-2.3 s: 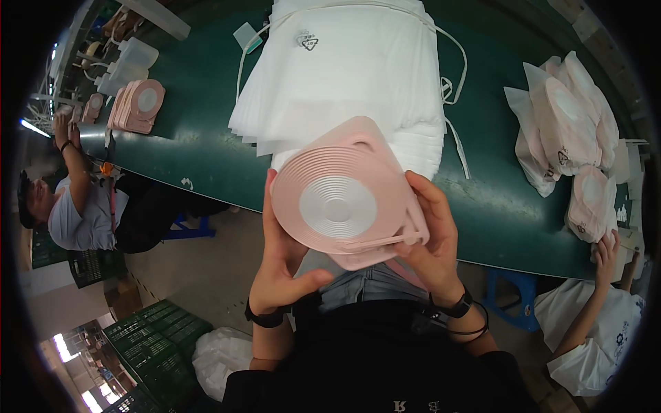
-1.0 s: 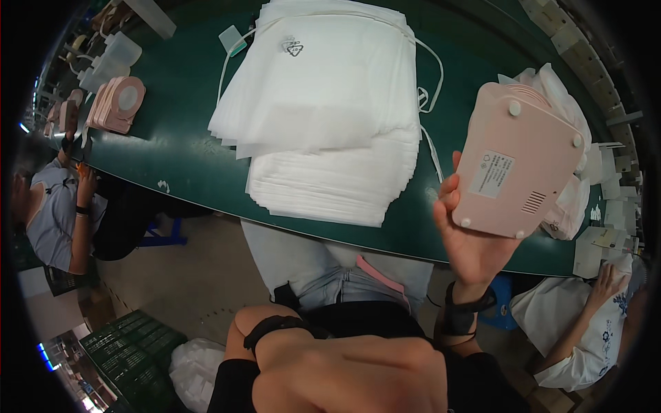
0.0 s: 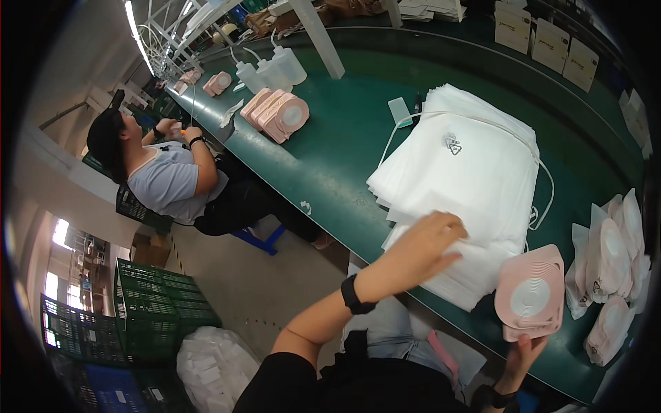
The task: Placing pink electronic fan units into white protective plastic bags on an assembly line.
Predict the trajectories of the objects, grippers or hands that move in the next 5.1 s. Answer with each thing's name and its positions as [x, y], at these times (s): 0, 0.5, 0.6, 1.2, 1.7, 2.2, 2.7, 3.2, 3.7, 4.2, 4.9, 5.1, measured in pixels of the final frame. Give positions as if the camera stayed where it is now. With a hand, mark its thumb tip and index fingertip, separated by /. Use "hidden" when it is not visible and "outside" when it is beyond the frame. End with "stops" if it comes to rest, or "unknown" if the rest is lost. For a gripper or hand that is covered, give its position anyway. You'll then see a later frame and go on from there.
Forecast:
pink fan unit: [530, 293] [559, 289] [556, 287] [532, 290] [481, 338] [493, 307] [512, 285] [490, 275] [507, 322] [498, 286] [520, 350] [571, 355]
white plastic bag: [454, 176] [462, 183] [457, 183] [476, 230] [486, 236] [487, 250] [497, 272] [474, 263] [460, 341] [484, 282] [521, 347] [571, 355]
left hand: [454, 265]/[465, 237] [443, 224]/[440, 221] [450, 229]/[448, 225] [463, 257]/[465, 259] [486, 280]/[485, 278] [488, 318]/[490, 314] [497, 376]/[500, 369] [409, 230]/[408, 227] [427, 259]/[432, 233] [426, 290]/[437, 258] [497, 313]/[517, 274] [439, 203]/[442, 174]
right hand: [526, 338]/[543, 314] [552, 327]/[553, 300] [548, 327]/[550, 299] [526, 330]/[525, 295] [507, 363]/[488, 339] [494, 343]/[505, 316] [500, 363]/[513, 345] [487, 324]/[494, 318] [451, 386]/[470, 387] [548, 343]/[557, 330] [519, 369]/[537, 344] [570, 363]/[586, 349]

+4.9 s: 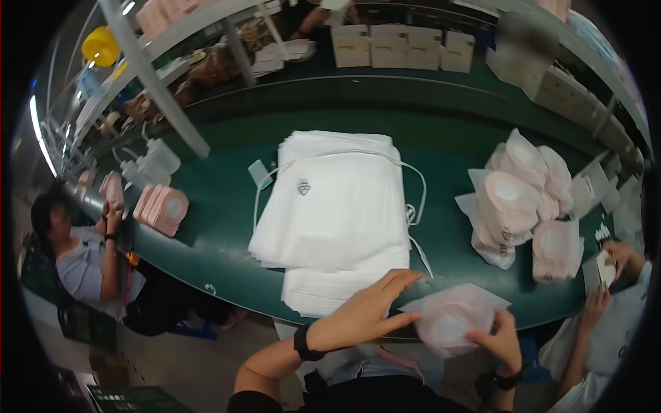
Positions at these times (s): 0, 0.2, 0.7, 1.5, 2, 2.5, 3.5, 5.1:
pink fan unit: [454, 322] [523, 290] [542, 251] [534, 257] stops
white plastic bag: [454, 319] [523, 290] [542, 251] [534, 267] stops
pink fan unit: [171, 212] [171, 212] [167, 206] [286, 282] [341, 300] [397, 285] [471, 255] [451, 316]
white plastic bag: [328, 206] [328, 206] [328, 206] [328, 206] [328, 206] [328, 206] [328, 206] [360, 280]
left hand: [404, 308]/[405, 268] [306, 243]/[300, 217] [177, 210]/[160, 196] [274, 313]/[248, 273] [297, 298]/[333, 286] [322, 316]/[319, 273] [324, 283]/[323, 272] [370, 272]/[371, 267]
right hand: [469, 336]/[476, 306] [527, 297]/[538, 276] [565, 258]/[580, 248] [375, 322]/[385, 278] [386, 363]/[389, 292] [417, 299]/[378, 297] [495, 284]/[477, 269] [480, 336]/[462, 306]

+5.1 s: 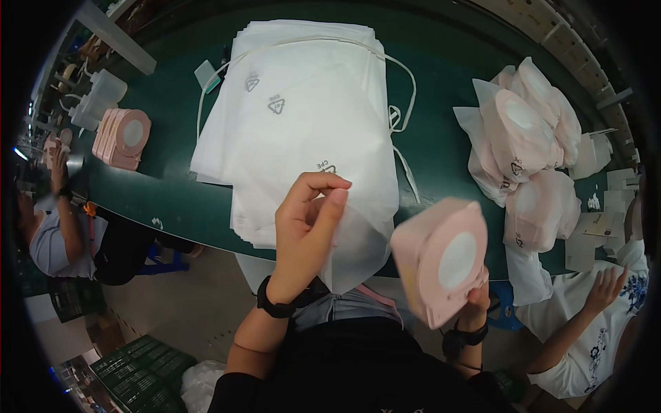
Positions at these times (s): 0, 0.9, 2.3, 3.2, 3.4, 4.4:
pink fan unit: [441, 260] [401, 244] [419, 268] [427, 250] [502, 238] [583, 214]
white plastic bag: [330, 201] [407, 186] [382, 300] [414, 248] [487, 237] [567, 209]
left hand: [342, 195]/[343, 188] [422, 298]/[446, 286] [383, 237]/[388, 215] [389, 268]/[426, 241] [369, 259]/[393, 233] [358, 270]/[378, 247]
right hand: [473, 294]/[453, 248] [438, 281]/[444, 239] [454, 365]/[504, 357] [436, 283]/[451, 233] [496, 250]/[518, 220] [564, 186]/[590, 167]

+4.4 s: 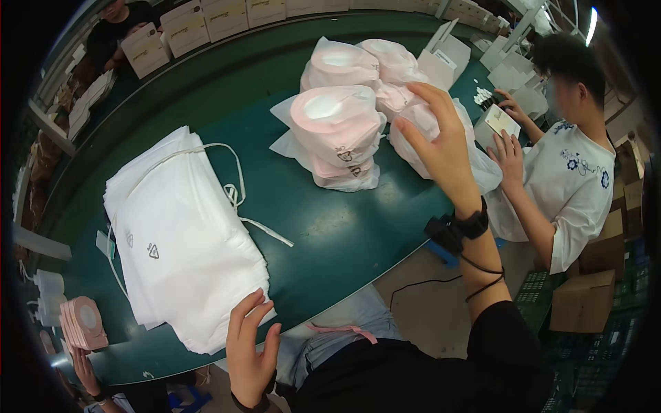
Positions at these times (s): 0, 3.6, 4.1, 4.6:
pink fan unit: [89, 322] [89, 322] [84, 322] [118, 321]
left hand: [274, 329]/[271, 305] [273, 322]/[267, 306] [80, 320]/[67, 317] unknown

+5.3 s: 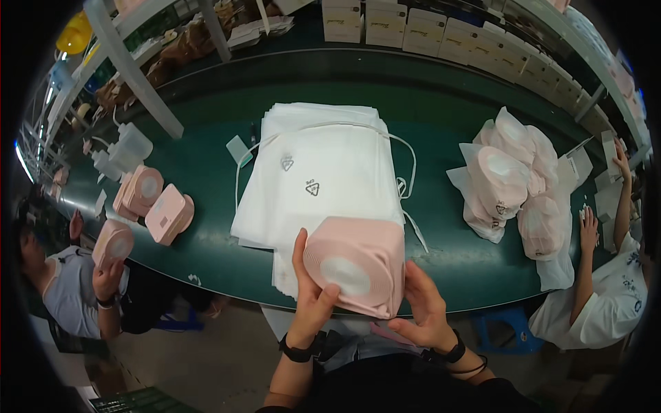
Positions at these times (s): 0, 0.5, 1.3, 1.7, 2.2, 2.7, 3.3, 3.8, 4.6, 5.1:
pink fan unit: [354, 265] [372, 272] [369, 278] [433, 266] [456, 250] [462, 277] [439, 256] [435, 286] [411, 285] [419, 276]
white plastic bag: [330, 201] [330, 201] [330, 201] [330, 201] [330, 201] [336, 208] [355, 221] [376, 227] [368, 261] [400, 250]
left hand: [339, 293]/[316, 247] [344, 312]/[332, 256] [343, 322]/[321, 263] [368, 342]/[344, 270] [339, 277]/[340, 258] [325, 259]/[322, 254] [355, 249]/[359, 243] [400, 284]/[402, 281] [423, 313]/[433, 307] [424, 321]/[432, 315]
right hand: [387, 325]/[406, 262] [391, 339]/[416, 268] [392, 349]/[418, 275] [443, 269]/[399, 266] [467, 261]/[436, 247] [472, 289]/[446, 259] [468, 271]/[433, 254] [461, 288]/[427, 292] [428, 318]/[438, 273] [422, 314]/[435, 277]

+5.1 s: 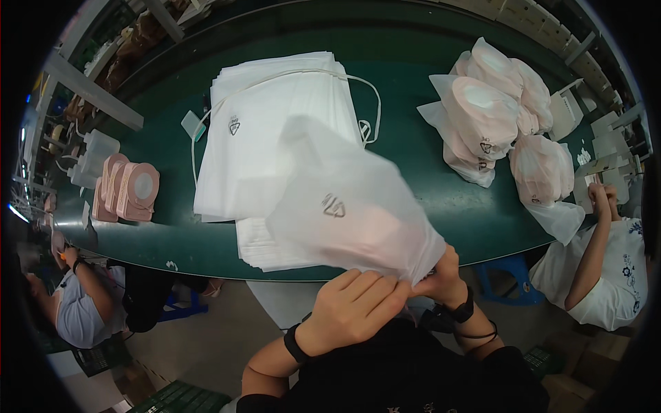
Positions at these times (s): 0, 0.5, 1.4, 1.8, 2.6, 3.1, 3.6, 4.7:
pink fan unit: [377, 237] [300, 254] [419, 282] [396, 290] [539, 177] [531, 180] stops
white plastic bag: [353, 206] [309, 246] [452, 304] [401, 292] [541, 182] [536, 189] stops
pink fan unit: [140, 191] [140, 191] [140, 191] [140, 191] [136, 190] [182, 224] [281, 240] [395, 209]
left hand: [397, 289]/[404, 282] [231, 282]/[242, 274] [390, 255]/[414, 251] [364, 323]/[375, 304] [139, 164]/[123, 156] [177, 250]/[148, 226] [229, 254]/[246, 222] [311, 275]/[287, 235]
right hand: [399, 277]/[410, 232] [346, 272]/[323, 228] [513, 300]/[515, 263] [414, 234]/[400, 208] [543, 177]/[556, 168] [457, 202]/[462, 175] [342, 304]/[339, 232] [386, 226]/[365, 246]

